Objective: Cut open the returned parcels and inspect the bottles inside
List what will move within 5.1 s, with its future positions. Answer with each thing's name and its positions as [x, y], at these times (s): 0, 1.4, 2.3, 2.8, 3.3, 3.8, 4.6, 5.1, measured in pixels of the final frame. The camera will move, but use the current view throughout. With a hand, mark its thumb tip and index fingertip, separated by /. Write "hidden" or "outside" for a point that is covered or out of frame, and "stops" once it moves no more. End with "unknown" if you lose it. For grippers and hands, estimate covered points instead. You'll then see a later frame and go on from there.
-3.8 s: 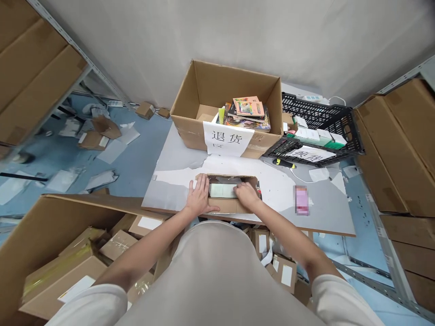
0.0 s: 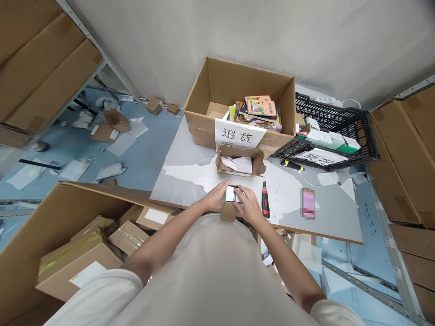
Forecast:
green and white product box: [231, 197] [235, 197] [235, 200] [235, 200] [246, 214] stops
pink bottle with steel lid: hidden [235, 195] [235, 197] [245, 195] [259, 174] [254, 174] stops
left hand: [227, 205]/[231, 181] [235, 209]/[230, 185] [234, 207]/[233, 189] [238, 211]/[232, 184] [249, 199]/[242, 181] [239, 186]/[249, 184] [252, 199]/[242, 184] [241, 195]/[242, 188]
right hand: [235, 202]/[234, 190] [247, 200]/[241, 194] [243, 198]/[238, 196] [259, 189]/[261, 187] [288, 151]/[278, 146] [264, 148]/[261, 142] [265, 149]/[260, 142] [270, 156]/[263, 144]

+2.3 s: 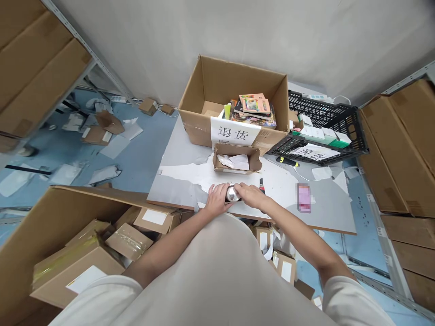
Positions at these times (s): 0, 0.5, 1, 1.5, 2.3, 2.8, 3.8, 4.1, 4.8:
green and white product box: [232, 197] [233, 196] [244, 209] stops
pink bottle with steel lid: [232, 194] [242, 189] [255, 169] [250, 169] [250, 168] [249, 169] [246, 176] [248, 175] [247, 179]
left hand: [232, 203]/[230, 186] [236, 207]/[229, 181] [246, 194]/[239, 177] [236, 181]/[246, 180] [249, 193]/[239, 180] [238, 190]/[239, 184] [230, 189]/[243, 191] [237, 194]/[238, 185] [229, 191]/[245, 196]
right hand: [240, 194]/[236, 193] [255, 183]/[257, 181] [281, 145]/[272, 140] [259, 144]/[256, 138] [260, 145]/[255, 138] [265, 151]/[258, 140] [265, 157]/[259, 148] [257, 156]/[258, 147] [263, 159]/[258, 149]

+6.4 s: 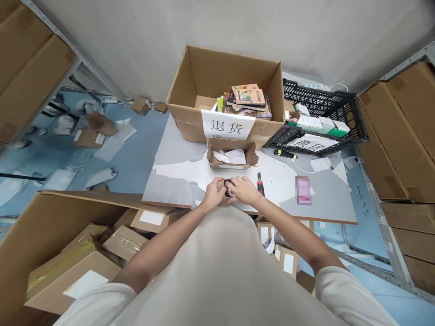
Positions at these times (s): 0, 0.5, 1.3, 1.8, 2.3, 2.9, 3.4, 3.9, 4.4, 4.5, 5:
green and white product box: [228, 193] [232, 191] [231, 191] [232, 190] [233, 190] [254, 183] [388, 119] [363, 122] [356, 126] [357, 127] [360, 129]
left hand: [225, 188]/[224, 180] [223, 186]/[218, 180] [228, 201]/[230, 191] [230, 196]/[226, 181] [233, 200]/[231, 181] [225, 202]/[218, 178] [228, 193]/[224, 182] [236, 197]/[232, 189] [233, 199]/[228, 192] [232, 198]/[227, 191] [220, 170]/[207, 158]
right hand: [227, 202]/[227, 185] [240, 194]/[247, 177] [237, 202]/[237, 188] [236, 186]/[231, 180] [233, 182]/[228, 177] [258, 191]/[260, 177] [382, 119]/[403, 114] [360, 121]/[378, 117] [347, 128]/[355, 131] [345, 130]/[353, 133] [333, 133]/[349, 123]

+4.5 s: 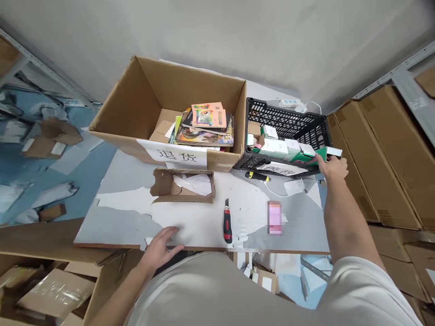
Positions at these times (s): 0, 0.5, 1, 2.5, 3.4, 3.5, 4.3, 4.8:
opened brown cardboard parcel: [184, 186] [184, 186] [191, 194] [196, 217] [187, 222] [188, 222] outside hidden
left hand: [182, 245]/[180, 232] [170, 209]/[156, 192] [170, 211]/[168, 192] unknown
right hand: [315, 157]/[324, 160] [298, 168]/[314, 158] [207, 219]/[211, 202] [206, 239]/[216, 236] [201, 236]/[221, 220] [200, 241]/[212, 221] outside [253, 286]/[259, 273]

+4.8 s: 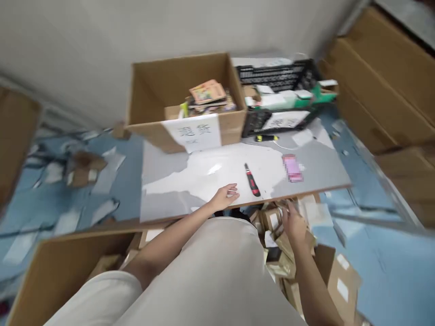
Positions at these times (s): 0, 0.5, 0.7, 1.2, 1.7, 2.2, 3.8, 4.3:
long taped parcel with white label: hidden [84, 318] [84, 318] [75, 325] outside outside outside outside
small taped parcel with two labels: hidden [101, 271] [101, 271] [101, 271] [101, 271] [101, 271] [101, 283] [120, 246]
left hand: [239, 197]/[237, 187] [150, 251]/[147, 252] [133, 281]/[133, 287] outside outside outside outside outside
right hand: [284, 210]/[287, 203] [177, 210]/[174, 210] [146, 244]/[145, 242] [67, 316]/[79, 291] [63, 323]/[77, 307] outside [87, 285]/[93, 277] [117, 256]/[122, 250]

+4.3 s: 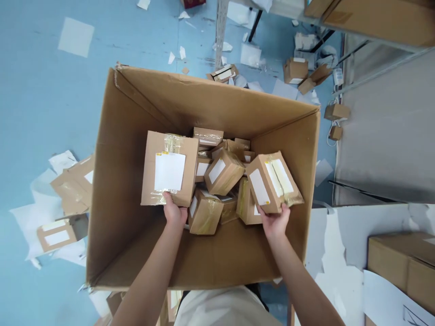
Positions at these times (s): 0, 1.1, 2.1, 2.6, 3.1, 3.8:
long taped parcel with white label: [169, 169] [174, 172] [192, 132] [244, 164] [418, 274] [395, 277]
small taped parcel with two labels: [273, 182] [269, 213] stops
left hand: [165, 192]/[170, 186] [162, 190]/[164, 185] [167, 129]/[169, 133] unknown
right hand: [282, 205]/[279, 198] [198, 153]/[203, 149] [214, 144]/[221, 138] unknown

